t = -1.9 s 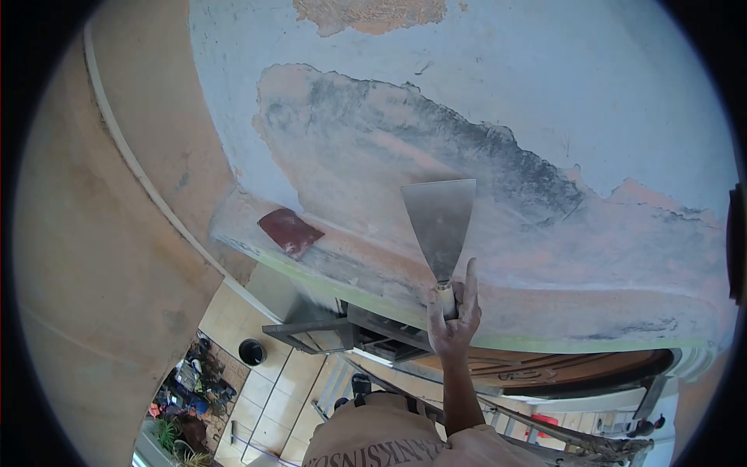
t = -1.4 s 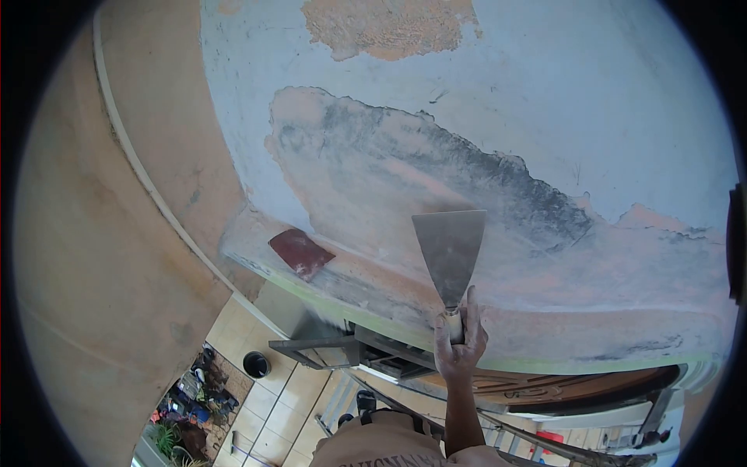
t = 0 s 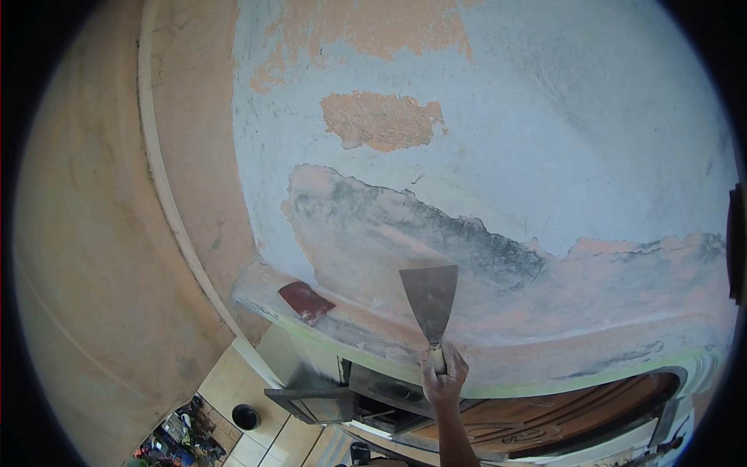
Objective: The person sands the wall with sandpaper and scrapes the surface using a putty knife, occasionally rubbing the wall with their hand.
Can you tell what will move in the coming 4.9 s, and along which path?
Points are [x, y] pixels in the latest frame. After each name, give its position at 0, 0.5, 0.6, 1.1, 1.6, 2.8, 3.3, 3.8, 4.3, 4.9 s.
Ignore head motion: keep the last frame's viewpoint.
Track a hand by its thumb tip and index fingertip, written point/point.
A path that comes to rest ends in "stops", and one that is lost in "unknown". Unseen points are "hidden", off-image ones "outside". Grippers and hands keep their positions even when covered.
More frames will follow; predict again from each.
putty knife with wooden handle: [432, 316] [477, 234] [479, 227] [484, 222] [492, 217] [498, 218] [494, 212] [490, 208] [490, 218] [484, 200]
left hand: outside [409, 237]/[442, 206] [427, 217]/[461, 191] [456, 209]/[462, 179] [463, 206]/[466, 172] [467, 205]/[467, 169] [464, 202]/[466, 167] [466, 200]/[462, 162] [474, 223]/[471, 175] [471, 214]/[464, 160]
right hand: [426, 354]/[443, 335] [476, 285]/[492, 250] [475, 279]/[493, 239] [483, 271]/[494, 219] [499, 258]/[516, 212] [509, 259]/[526, 213] [505, 256]/[525, 213] [500, 251]/[517, 207] [498, 255]/[514, 212] [494, 241]/[511, 198]

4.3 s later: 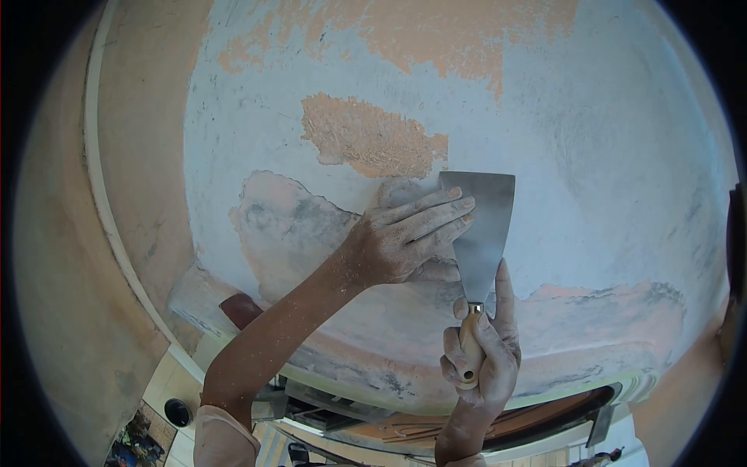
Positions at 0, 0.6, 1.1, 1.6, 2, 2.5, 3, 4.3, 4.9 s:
putty knife with wooden handle: [477, 270] [475, 251] [479, 259] [481, 259] [485, 269] [483, 259] [483, 250] [478, 245] [479, 260]
left hand: [459, 272]/[467, 224] [457, 262]/[463, 206] [463, 266]/[468, 205] [465, 263]/[469, 203] [471, 271]/[473, 211] [471, 260]/[471, 195] [472, 253]/[470, 190] [470, 241]/[463, 184] [468, 252]/[462, 197]
right hand: [485, 312]/[497, 263] [483, 297]/[497, 249] [490, 309]/[494, 249] [496, 304]/[498, 249] [497, 314]/[502, 258] [496, 303]/[504, 247] [496, 295]/[500, 241] [493, 300]/[500, 244] [490, 317]/[492, 255]

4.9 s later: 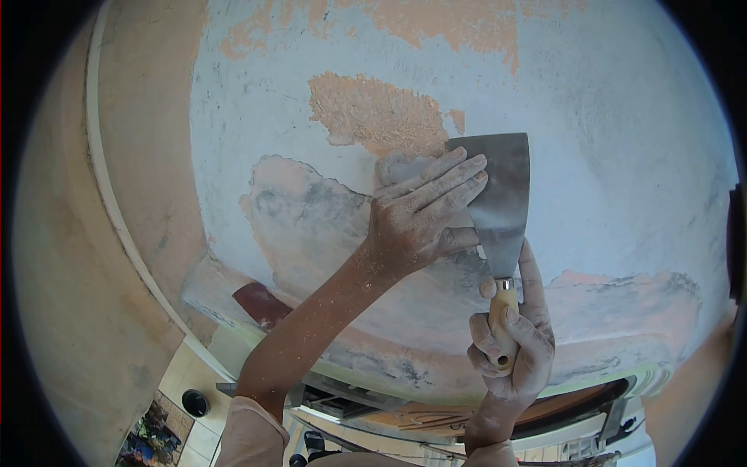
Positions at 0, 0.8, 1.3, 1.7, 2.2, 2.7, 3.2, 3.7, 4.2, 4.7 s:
putty knife with wooden handle: [501, 244] [501, 247] [500, 256] [488, 235] [487, 241] [494, 247] [517, 241] stops
left hand: [489, 235]/[481, 177] [489, 236]/[480, 176] [491, 241]/[482, 188] [485, 230]/[472, 174] [481, 233]/[472, 179] [482, 233]/[476, 187] [504, 220]/[499, 172] [499, 217]/[498, 173] stops
right hand: [512, 305]/[514, 238] [513, 302]/[513, 241] [512, 308]/[514, 246] [502, 298]/[506, 238] [497, 302]/[505, 244] [504, 305]/[511, 247] [535, 301]/[534, 236] [533, 299]/[531, 237] stops

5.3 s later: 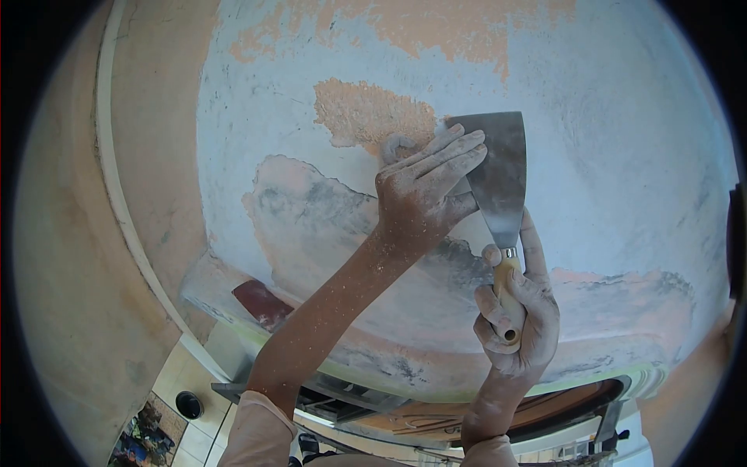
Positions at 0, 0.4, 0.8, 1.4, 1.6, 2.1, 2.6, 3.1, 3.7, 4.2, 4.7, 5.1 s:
putty knife with wooden handle: [502, 216] [506, 234] [501, 212] [500, 224] [497, 219] [502, 220] [502, 218] [496, 217] [499, 214] [492, 217] stops
left hand: [486, 198]/[482, 160] [488, 203]/[485, 167] [481, 186]/[483, 149] [489, 206]/[486, 158] [489, 231]/[492, 166] [490, 226]/[490, 163] [490, 225]/[485, 158] [482, 243]/[487, 188] [483, 236]/[500, 178] [477, 233]/[486, 176] [482, 245]/[492, 181] [449, 230]/[441, 179]
right hand: [518, 276]/[516, 219] [522, 282]/[519, 223] [519, 270]/[514, 211] [514, 274]/[514, 219] [515, 272]/[513, 217] [524, 273]/[517, 216] [518, 271]/[517, 218] [507, 270]/[509, 219] [513, 270]/[510, 218] [508, 276]/[503, 220] stops

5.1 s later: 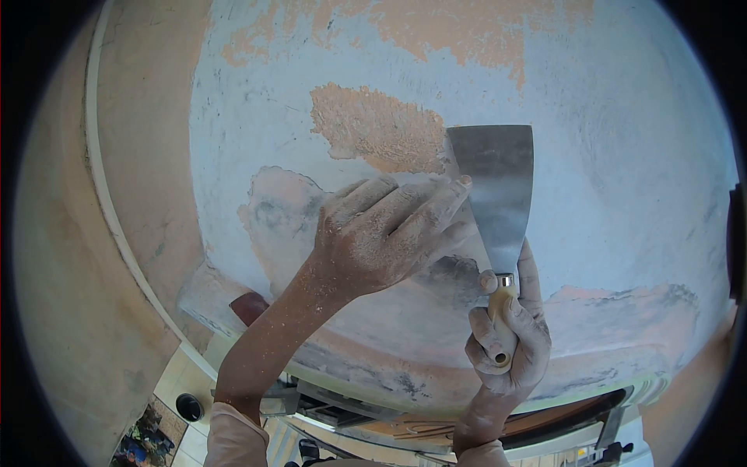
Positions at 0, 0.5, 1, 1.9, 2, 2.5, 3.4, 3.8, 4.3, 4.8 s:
putty knife with wooden handle: [501, 238] [499, 235] [502, 237] [507, 252] [506, 240] [508, 238] [510, 244] [509, 243] [503, 242] [498, 234]
left hand: [458, 252]/[450, 198] [464, 218]/[479, 180] [479, 245]/[480, 180] [485, 251]/[486, 175] [486, 251]/[484, 172] [491, 250]/[484, 167] [494, 249]/[490, 172] [493, 245]/[490, 170] [495, 244]/[485, 170] [492, 234]/[481, 164]

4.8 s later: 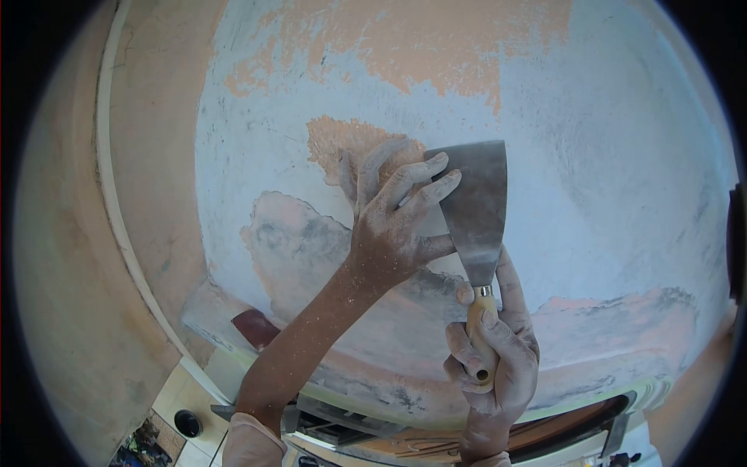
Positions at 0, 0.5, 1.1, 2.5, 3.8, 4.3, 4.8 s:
putty knife with wooden handle: [477, 251] [475, 255] [470, 259] [485, 267] [489, 257] stops
left hand: [474, 251]/[460, 187] [467, 253]/[454, 184] [461, 251]/[449, 193] [465, 250]/[467, 196] [467, 234]/[469, 182] [467, 230]/[468, 179] [479, 238]/[469, 186]
right hand: [493, 311]/[494, 253] [489, 317]/[485, 256] [482, 317]/[479, 264] [489, 323]/[501, 267] [500, 318]/[507, 260] [497, 317]/[506, 257] unknown

